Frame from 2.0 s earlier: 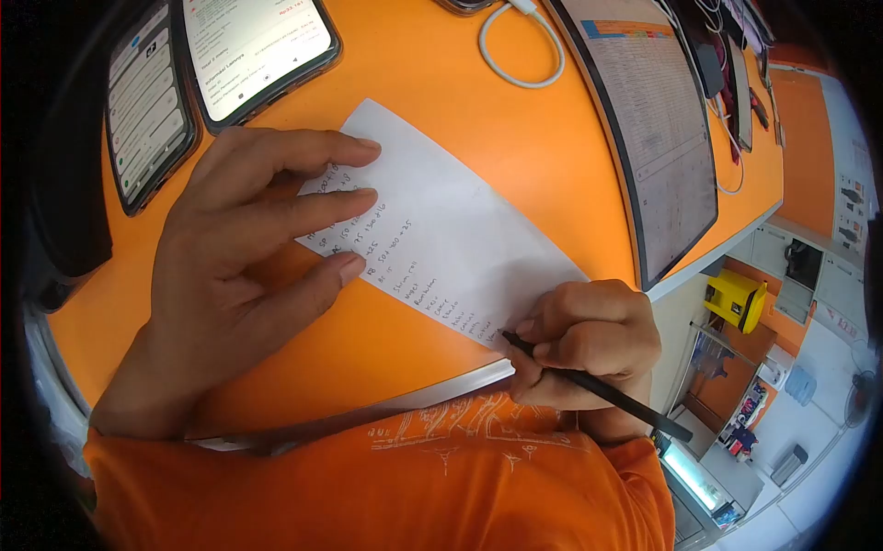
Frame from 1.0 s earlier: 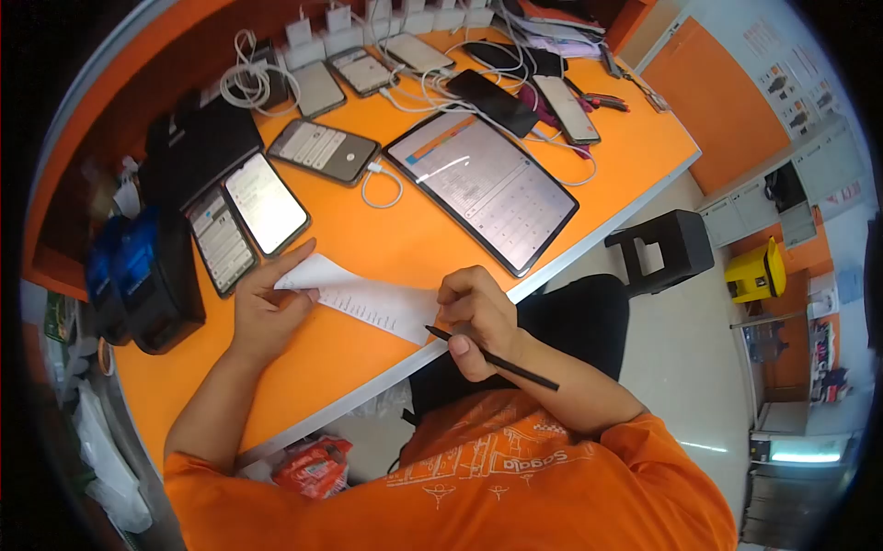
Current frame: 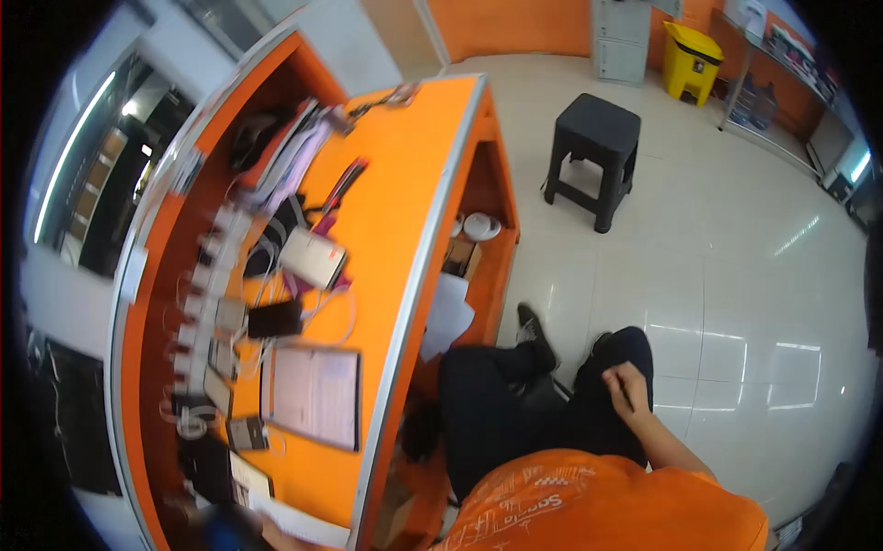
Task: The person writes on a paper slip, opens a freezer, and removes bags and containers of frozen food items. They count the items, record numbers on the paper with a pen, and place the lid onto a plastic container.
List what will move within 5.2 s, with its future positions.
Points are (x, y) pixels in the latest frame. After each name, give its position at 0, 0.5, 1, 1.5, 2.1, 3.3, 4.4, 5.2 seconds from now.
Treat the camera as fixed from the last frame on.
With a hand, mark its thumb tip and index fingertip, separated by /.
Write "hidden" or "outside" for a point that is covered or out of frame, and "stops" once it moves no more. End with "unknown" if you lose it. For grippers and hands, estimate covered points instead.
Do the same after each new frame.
white paper slip: (301, 523) (475, 225) (656, 171) (726, 156) hidden hidden hidden hidden
black pen: (624, 393) (634, 315) (791, 356) hidden hidden hidden hidden hidden
left hand: (258, 507)/(267, 495) (485, 231)/(465, 220) (634, 195)/(617, 189) (733, 154)/(722, 149) (828, 195)/(821, 189) unknown
right hand: (606, 375)/(609, 376) (626, 303)/(626, 313) (793, 341)/(788, 359) (795, 369)/(788, 378) (851, 291)/(846, 298) unknown

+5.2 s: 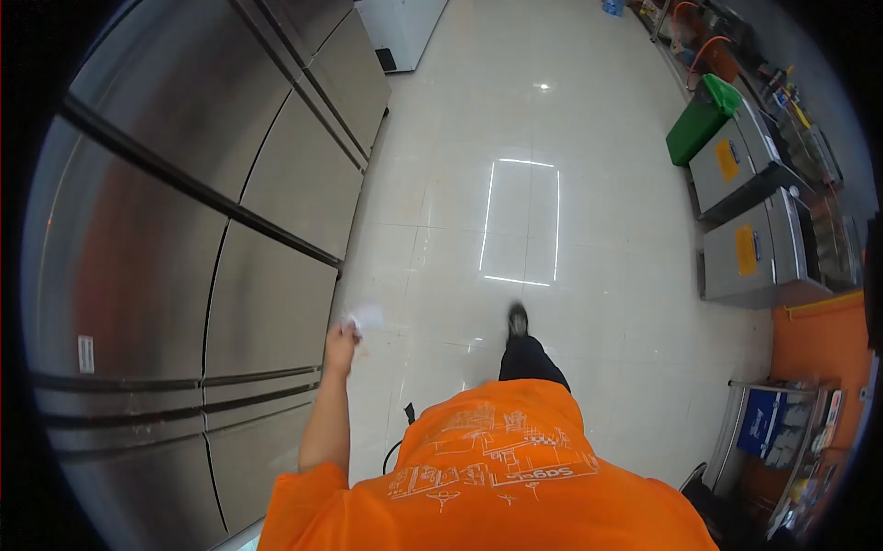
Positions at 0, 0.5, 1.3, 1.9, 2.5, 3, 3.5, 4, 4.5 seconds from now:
white paper slip: (364, 320) (382, 313) (355, 144) (563, 108) (475, 122) (467, 94) (465, 49) (460, 30) (426, 127)
black pen: hidden (580, 147) (333, 46) (321, 66) (378, 24) (418, 0) (400, 11) (390, 64) (382, 125)
stainless steel freezer door: (352, 76) (352, 76) (352, 76) (352, 74) (417, 45) (404, 25) (399, 27) (387, 32) (387, 32)
left hand: (351, 321)/(355, 327) (379, 320)/(380, 327) (352, 145)/(357, 154) (575, 94)/(579, 103) (484, 120)/(489, 130) (477, 91)/(479, 99) (466, 42)/(467, 42) (469, 31)/(472, 33) (426, 130)/(425, 133)
right hand: (585, 462)/(582, 471) (579, 151)/(578, 153) (340, 44)/(332, 49) (335, 64)/(320, 68) outside outside (406, 11)/(396, 10) (431, 20)/(430, 20) (387, 124)/(384, 127)

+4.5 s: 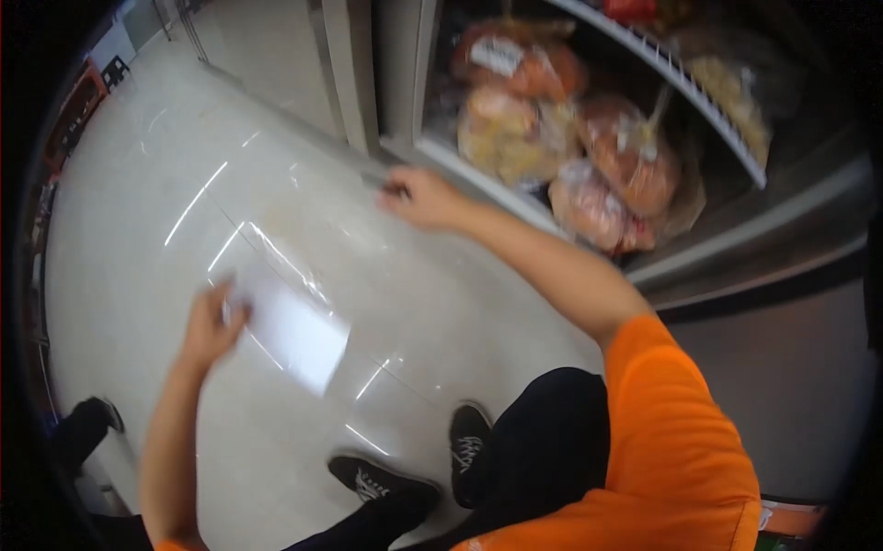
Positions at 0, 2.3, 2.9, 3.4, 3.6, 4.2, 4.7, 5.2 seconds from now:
white paper slip: (290, 328) hidden (384, 440) (307, 430) (307, 417) (308, 428) (327, 445) (303, 469)
black pen: (389, 187) hidden (449, 430) hidden hidden hidden (750, 181) (531, 332)
clear bag with two yellow pieces: hidden hidden hidden hidden outside outside (682, 29) (461, 304)

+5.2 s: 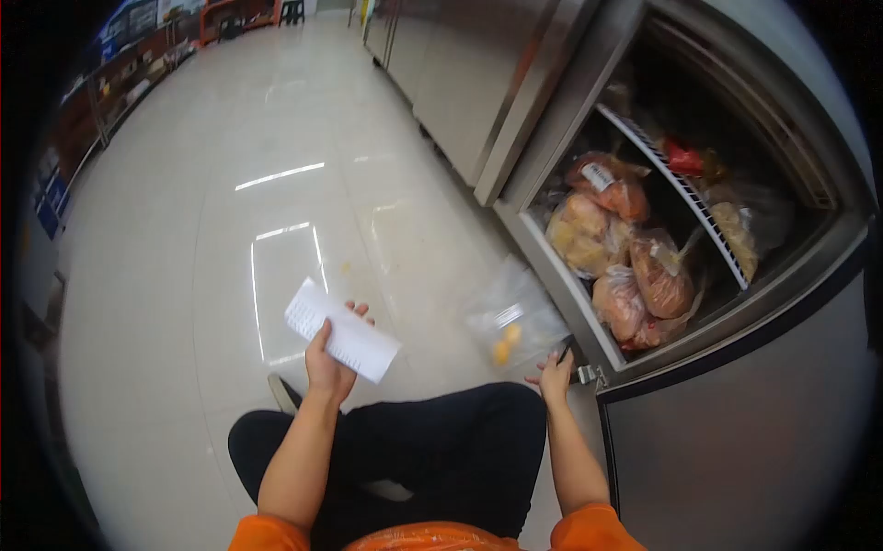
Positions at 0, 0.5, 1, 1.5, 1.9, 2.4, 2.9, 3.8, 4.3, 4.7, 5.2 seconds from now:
white paper slip: (341, 331) (207, 380) (259, 480) (258, 478) (256, 469) (256, 470) (256, 470) (211, 458) (204, 453) (208, 438) (208, 438)
black pen: (563, 353) (478, 396) (330, 451) (335, 458) (337, 469) (339, 477) (338, 484) (261, 370) (252, 444) (261, 458) hidden
clear bag with two yellow pieces: (513, 320) (488, 335) stops
left hand: (328, 320)/(349, 305) (207, 381)/(206, 361) (277, 489)/(233, 471) (272, 496)/(258, 478) (281, 498)/(258, 472) (280, 497)/(257, 474) (281, 497)/(257, 473) (228, 474)/(207, 459) (223, 470)/(200, 459) (229, 479)/(202, 468) (232, 323)/(207, 289)
right hand: (558, 350)/(568, 344) (544, 383)/(543, 389) (284, 462)/(274, 457) (285, 482)/(278, 475) (286, 489)/(287, 481) (283, 489)/(289, 481) (282, 490)/(286, 484) (237, 384)/(240, 373) (232, 442)/(227, 436) (328, 371)/(333, 366) (547, 291)/(554, 281)

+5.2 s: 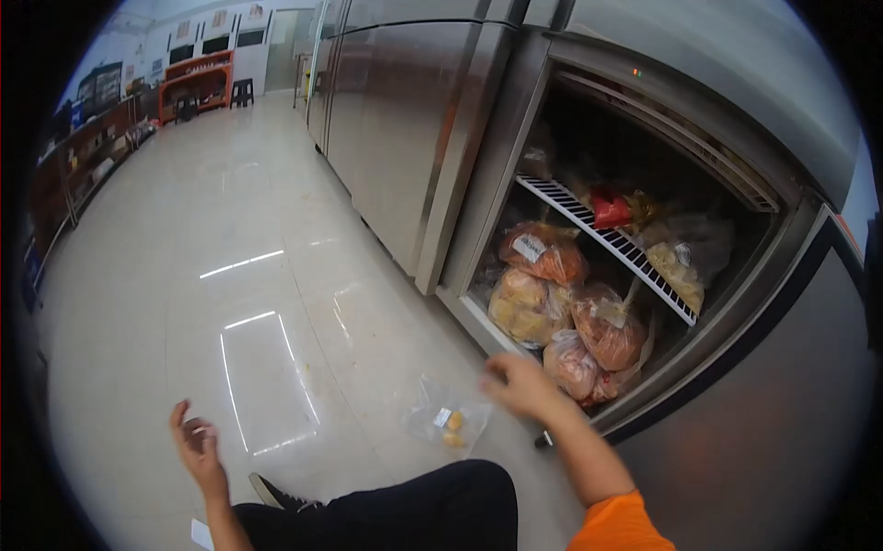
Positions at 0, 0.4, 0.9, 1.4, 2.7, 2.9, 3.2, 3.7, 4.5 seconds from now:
clear bag of shrimp rolls: hidden (574, 168) (609, 161) (617, 171) (308, 378) (306, 373) (305, 375) (309, 374) (315, 375)
left hand: (211, 437)/(184, 409) (301, 408)/(274, 364) (301, 405)/(271, 363) (323, 413)/(287, 373) (292, 403)/(290, 379) (295, 400)/(283, 377) (283, 391)/(282, 381) (286, 397)/(285, 380) (307, 409)/(290, 377)
right hand: (483, 382)/(491, 369) (566, 175)/(569, 167) (615, 147)/(620, 150) (658, 179)/(648, 172) (346, 390)/(346, 368) (351, 381)/(345, 365) (354, 379)/(348, 369) (347, 387)/(349, 372) (334, 405)/(356, 362)

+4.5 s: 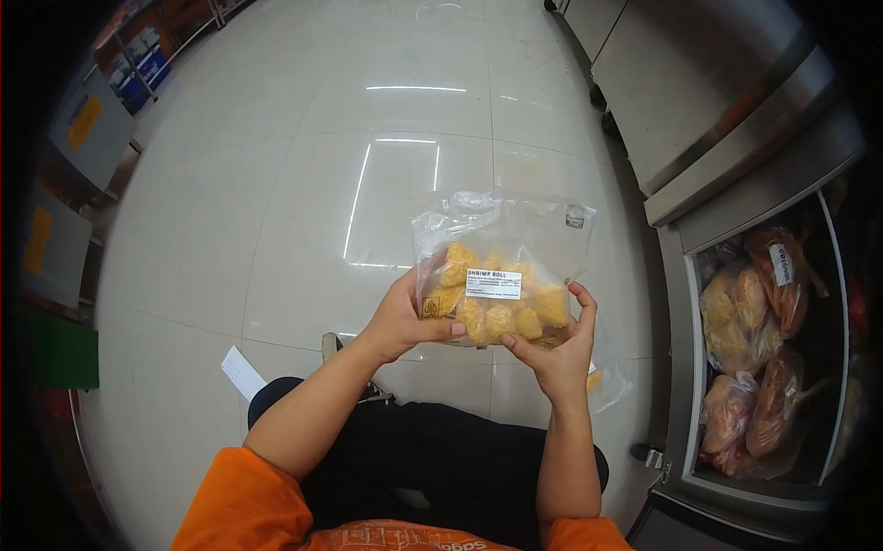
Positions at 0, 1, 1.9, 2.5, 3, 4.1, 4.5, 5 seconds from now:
black pen: hidden hidden hidden hidden (226, 436) (236, 410) (190, 372) (197, 375)
clear bag of shrimp rolls: (501, 275) (501, 277) (510, 307) (514, 332) (540, 367) hidden hidden hidden
left hand: (466, 327)/(456, 255) (445, 312)/(452, 246) (475, 329)/(483, 284) (490, 320)/(488, 299) (307, 465)/(287, 425) (229, 392)/(217, 368) stops
right hand: (507, 334)/(566, 284) (513, 331)/(568, 283) (533, 316)/(570, 301) (562, 319)/(563, 320) (545, 395)/(589, 367) (292, 401)/(283, 388) (247, 362)/(241, 353) (239, 375)/(238, 366)

